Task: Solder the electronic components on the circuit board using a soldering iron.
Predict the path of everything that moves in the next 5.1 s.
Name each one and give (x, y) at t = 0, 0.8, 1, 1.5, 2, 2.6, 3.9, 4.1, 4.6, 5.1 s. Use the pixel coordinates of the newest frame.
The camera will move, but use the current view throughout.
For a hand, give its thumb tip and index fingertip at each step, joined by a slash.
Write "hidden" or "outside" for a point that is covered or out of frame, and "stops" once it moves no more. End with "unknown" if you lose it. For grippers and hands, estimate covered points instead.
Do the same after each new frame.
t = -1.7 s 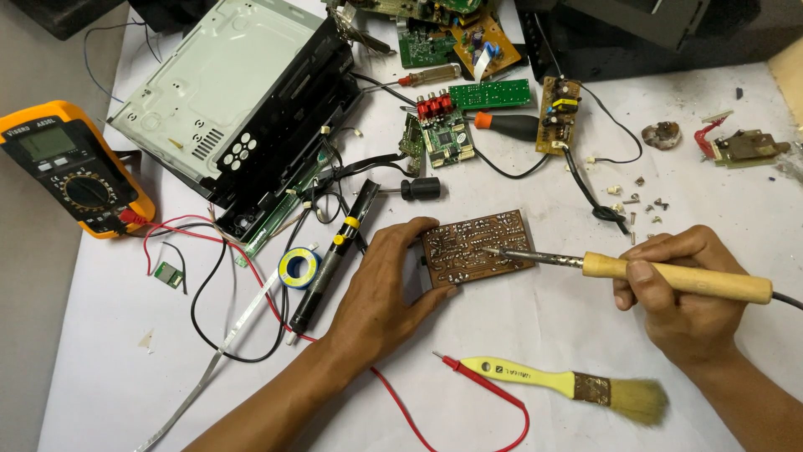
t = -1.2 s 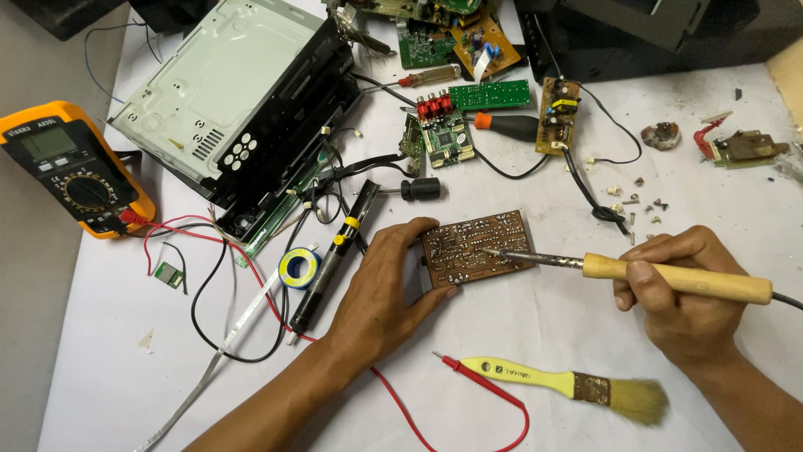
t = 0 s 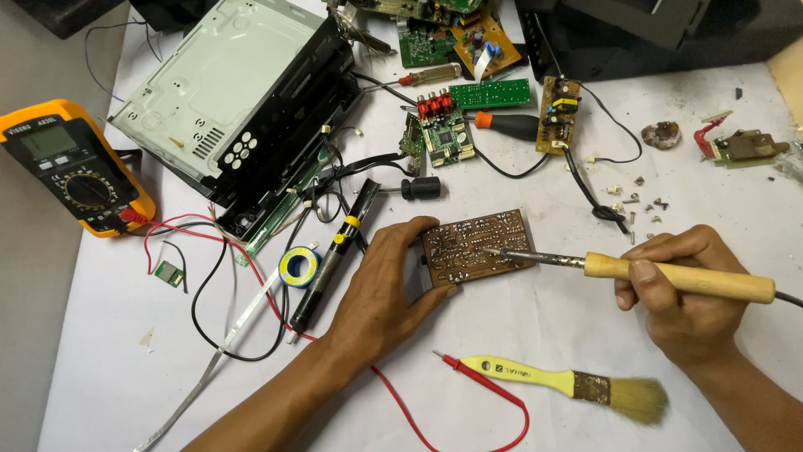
soldering iron with wooden handle: (629, 270) (627, 270) (628, 269) (628, 269) (628, 270) (630, 269) (645, 254) (652, 243) (657, 243) (676, 235)
left hand: (455, 288)/(432, 225) (455, 288)/(432, 224) (455, 288)/(433, 224) (455, 288)/(432, 225) (455, 288)/(432, 224) (456, 288)/(433, 224) (456, 288)/(433, 225) (460, 293)/(429, 222) (453, 290)/(451, 248) (437, 276)/(438, 231)
right hand: (639, 258)/(651, 262) (636, 256)/(648, 261) (637, 255)/(650, 261) (636, 255)/(650, 260) (637, 256)/(649, 261) (639, 255)/(652, 261) (663, 241)/(664, 244) (675, 229)/(672, 237) (681, 229)/(676, 238) (714, 221)/(711, 229)

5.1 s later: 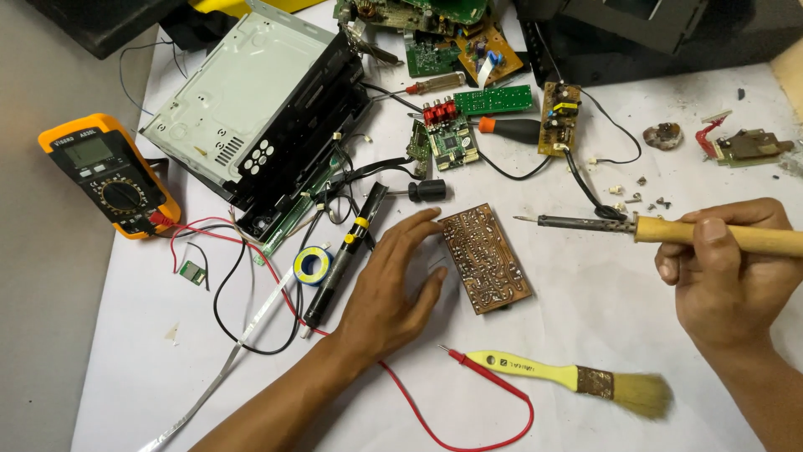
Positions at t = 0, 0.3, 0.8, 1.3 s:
brown circuit board: (484, 259) (495, 262) (499, 269) (470, 242)
soldering iron with wooden handle: (675, 232) (674, 233) (671, 234) (653, 246)
left hand: (441, 272)/(442, 229) (467, 290)/(453, 235) (476, 306)/(459, 237) (455, 281)/(426, 216)
right hand: (711, 217)/(709, 225) (710, 217)/(711, 227) (705, 218)/(703, 229) (668, 235)/(674, 240)

